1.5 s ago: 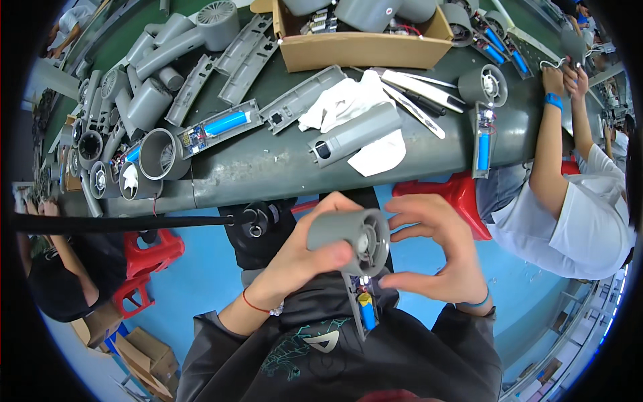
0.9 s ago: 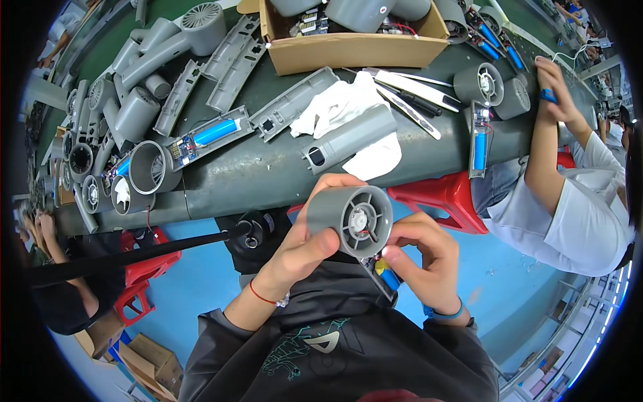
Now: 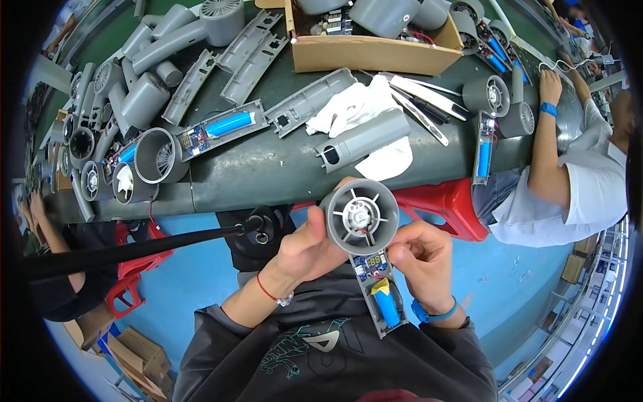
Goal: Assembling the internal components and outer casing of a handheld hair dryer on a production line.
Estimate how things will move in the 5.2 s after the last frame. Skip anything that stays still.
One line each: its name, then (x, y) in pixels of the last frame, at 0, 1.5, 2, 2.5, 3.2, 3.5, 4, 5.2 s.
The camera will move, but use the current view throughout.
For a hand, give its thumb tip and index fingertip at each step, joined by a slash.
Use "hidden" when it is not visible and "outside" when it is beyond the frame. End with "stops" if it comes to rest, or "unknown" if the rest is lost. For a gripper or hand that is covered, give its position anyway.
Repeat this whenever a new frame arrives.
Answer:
grey dryer body with yellow-taped blue battery: (370, 261) (352, 282) (349, 253) (357, 254) (358, 252) (368, 245) (366, 248) (361, 264)
grey motor cylinder with white fan blades: (361, 216) (360, 238) (352, 198) (361, 202) (364, 203) (363, 187) (372, 196) (392, 232)
metal tweezers: (421, 118) (421, 116) (476, 145) (411, 242) (405, 238) (412, 238) (449, 235) (434, 230)
left hand: (301, 213)/(376, 192) (305, 218)/(375, 208) (294, 172)/(369, 183) (288, 172)/(372, 175) (305, 172)/(373, 171) (308, 160)/(383, 172) (304, 170)/(372, 175) (385, 235)/(368, 213)
right hand: (389, 254)/(385, 240) (432, 158)/(430, 147) (454, 127)/(460, 119) (430, 247)/(430, 232) (411, 246)/(406, 231) (410, 243)/(415, 232) (411, 246)/(410, 230) (380, 277)/(398, 193)

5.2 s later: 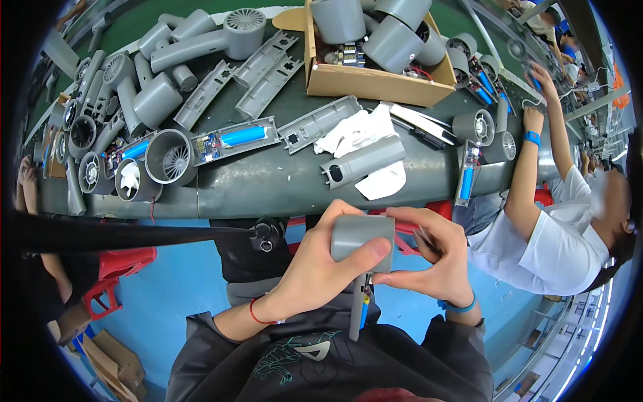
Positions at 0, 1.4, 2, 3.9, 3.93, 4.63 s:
grey dryer body with yellow-taped blue battery: (360, 271) (172, 246) (161, 177) (252, 167) stops
grey motor cylinder with white fan blades: (388, 243) (450, 154) (434, 96) (382, 260) (384, 257) (354, 300)
metal tweezers: (427, 239) (424, 203) (417, 181) stops
left hand: (384, 245)/(365, 226) (86, 240)/(139, 184) (129, 232)/(132, 141) (388, 277)/(396, 222) (388, 276)/(396, 225) (364, 314)/(362, 282)
right hand: (375, 285)/(393, 209) (464, 192)/(447, 147) (432, 117)/(474, 78) (393, 287)/(408, 237) (404, 289)/(417, 243) (365, 304)/(366, 294)

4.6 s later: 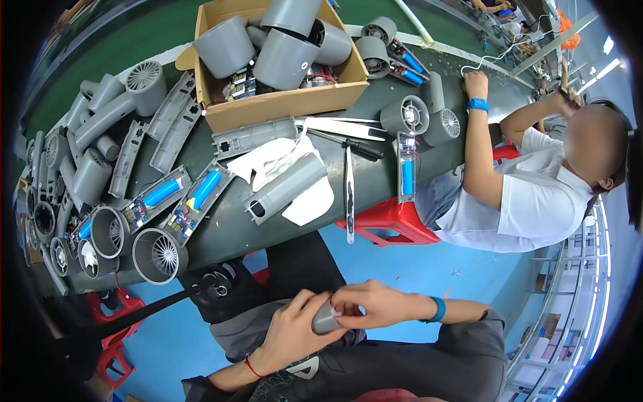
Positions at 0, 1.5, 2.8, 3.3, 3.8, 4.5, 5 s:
grey motor cylinder with white fan blades: (327, 318) (324, 342) (325, 330) (323, 328) (323, 326) (337, 300) (343, 264)
grey dryer assembly with motor and blue battery: (407, 144) (407, 144) (406, 146) (420, 152) (416, 151) (418, 119) (414, 128)
left hand: (341, 328)/(329, 299) (340, 350)/(330, 328) (340, 340)/(329, 318) (338, 339)/(323, 317) (341, 337)/(323, 314) (356, 323)/(351, 272) (339, 295)/(325, 216)
right hand: (338, 320)/(336, 310) (329, 346)/(329, 340) (392, 163)/(424, 129) (398, 167)/(430, 135) (395, 169)/(428, 132) (416, 139)/(445, 110) (331, 299)/(336, 234)

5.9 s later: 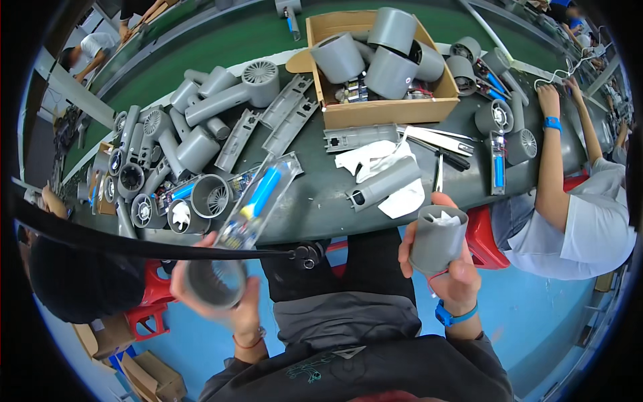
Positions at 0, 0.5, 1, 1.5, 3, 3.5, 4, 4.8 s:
grey dryer body with yellow-taped blue battery: (236, 236) (309, 312) (358, 279) (365, 265) (344, 329) (378, 305) (383, 303) (388, 305)
grey motor cylinder with white fan blades: (438, 239) (467, 283) (413, 272) (411, 266) (364, 268) (382, 243) (384, 246) (391, 249)
metal tweezers: (439, 175) (439, 175) (439, 175) (439, 175) (440, 171) (408, 291) (405, 288) (406, 294)
left hand: (248, 274)/(183, 252) (284, 333)/(313, 253) (354, 284)/(356, 235) (363, 266)/(367, 237) (332, 283)/(375, 257) (353, 258)/(381, 228) (374, 267)/(385, 230) (386, 276)/(390, 233)
right hand: (469, 263)/(429, 192) (426, 355)/(497, 247) (385, 306)/(436, 249) (400, 296)/(412, 236) (447, 188)/(452, 171) (426, 297)/(415, 281) (416, 294)/(409, 281) (407, 304)/(406, 292)

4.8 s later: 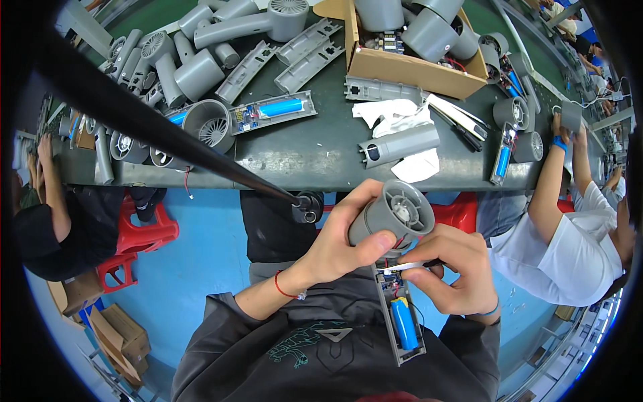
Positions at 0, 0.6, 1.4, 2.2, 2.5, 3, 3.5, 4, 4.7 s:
grey dryer body with yellow-taped blue battery: (390, 276) (387, 281) (387, 275) (390, 283) (390, 300) (386, 300) (392, 283) (391, 287) (387, 295)
grey motor cylinder with white fan blades: (400, 214) (395, 218) (401, 216) (401, 225) (406, 247) (392, 246) (389, 228) (385, 236) (381, 251)
metal tweezers: (412, 265) (422, 266) (417, 260) (419, 274) (419, 292) (416, 303) (433, 274) (429, 287) (431, 314)
left hand: (393, 242)/(398, 197) (391, 245)/(402, 197) (402, 248)/(407, 199) (399, 259)/(410, 202) (405, 304)/(425, 210) (403, 267)/(405, 215) (398, 244)/(396, 213) (390, 250)/(391, 220) (388, 280)/(388, 237)
right hand: (406, 278)/(408, 264) (420, 275)/(422, 260) (417, 270)/(420, 256) (410, 285)/(410, 275) (413, 300)/(413, 290) (412, 309)/(413, 300) (411, 313)/(426, 266) (394, 285)/(418, 285) (391, 310)/(416, 309)

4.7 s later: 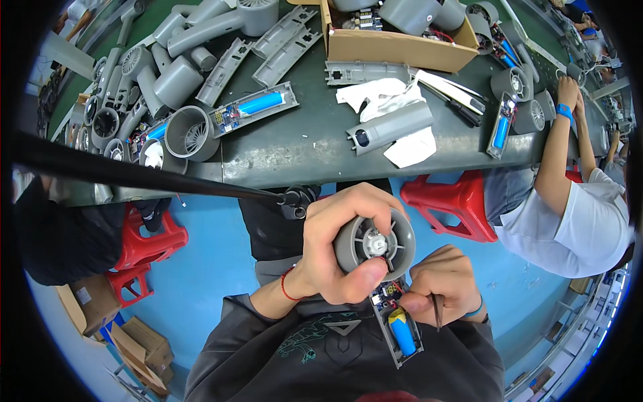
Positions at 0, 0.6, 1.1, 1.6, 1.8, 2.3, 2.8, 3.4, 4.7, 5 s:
grey dryer body with yellow-taped blue battery: (386, 291) (391, 291) (382, 276) (384, 271) (384, 269) (386, 261) (381, 269) (388, 271) (381, 293) (372, 292)
grey motor cylinder with white fan blades: (377, 244) (381, 240) (377, 222) (381, 221) (380, 218) (378, 212) (376, 216) (380, 223) (392, 265) (390, 279)
metal tweezers: (436, 308) (437, 303) (430, 249) (435, 236) (436, 236) (441, 269) (439, 238) (441, 247) hidden hidden
left hand: (385, 276)/(384, 228) (389, 264)/(386, 224) (381, 234)/(384, 206) (385, 227)/(390, 203) (385, 225)/(388, 203) (386, 221)/(387, 200) (380, 225)/(383, 200) (387, 237)/(388, 205) (398, 289)/(408, 247) (398, 303)/(402, 266)
right hand: (395, 304)/(422, 301) (399, 303)/(422, 298) (418, 283)/(400, 284) (427, 265)/(400, 273) (413, 267)/(399, 262) (407, 270)/(406, 258) (395, 260)/(396, 250) (400, 268)/(399, 257) (393, 291)/(376, 266) (391, 297)/(374, 273)

